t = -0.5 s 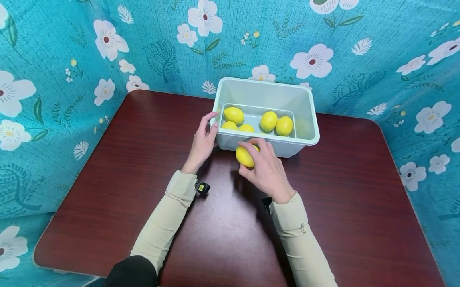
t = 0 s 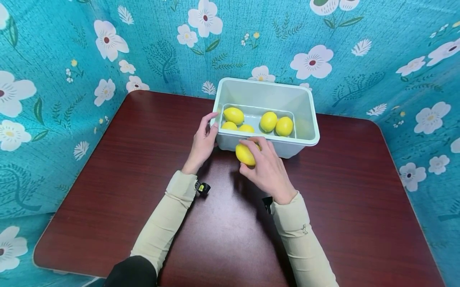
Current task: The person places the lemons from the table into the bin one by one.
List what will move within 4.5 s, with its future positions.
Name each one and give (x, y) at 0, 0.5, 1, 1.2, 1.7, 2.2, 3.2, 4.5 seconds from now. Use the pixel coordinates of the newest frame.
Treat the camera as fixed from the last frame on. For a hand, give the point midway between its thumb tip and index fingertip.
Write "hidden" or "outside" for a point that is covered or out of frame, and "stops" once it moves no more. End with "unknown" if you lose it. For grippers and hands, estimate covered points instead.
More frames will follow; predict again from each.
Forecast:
yellow lemon: (247, 153) (249, 150) (250, 149) (251, 149) (251, 145) (253, 139) (274, 112) (274, 106)
right hand: (246, 153) (248, 151) (250, 150) (250, 150) (251, 146) (253, 139) (274, 111) (275, 104)

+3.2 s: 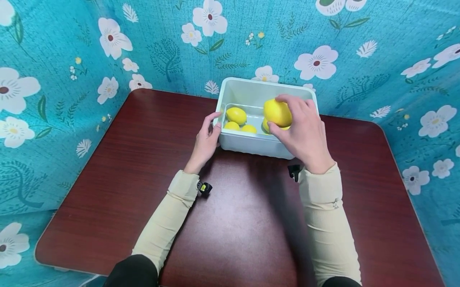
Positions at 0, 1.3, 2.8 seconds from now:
yellow lemon: (278, 112) (278, 106) (258, 114)
right hand: (278, 111) (279, 104) (274, 102)

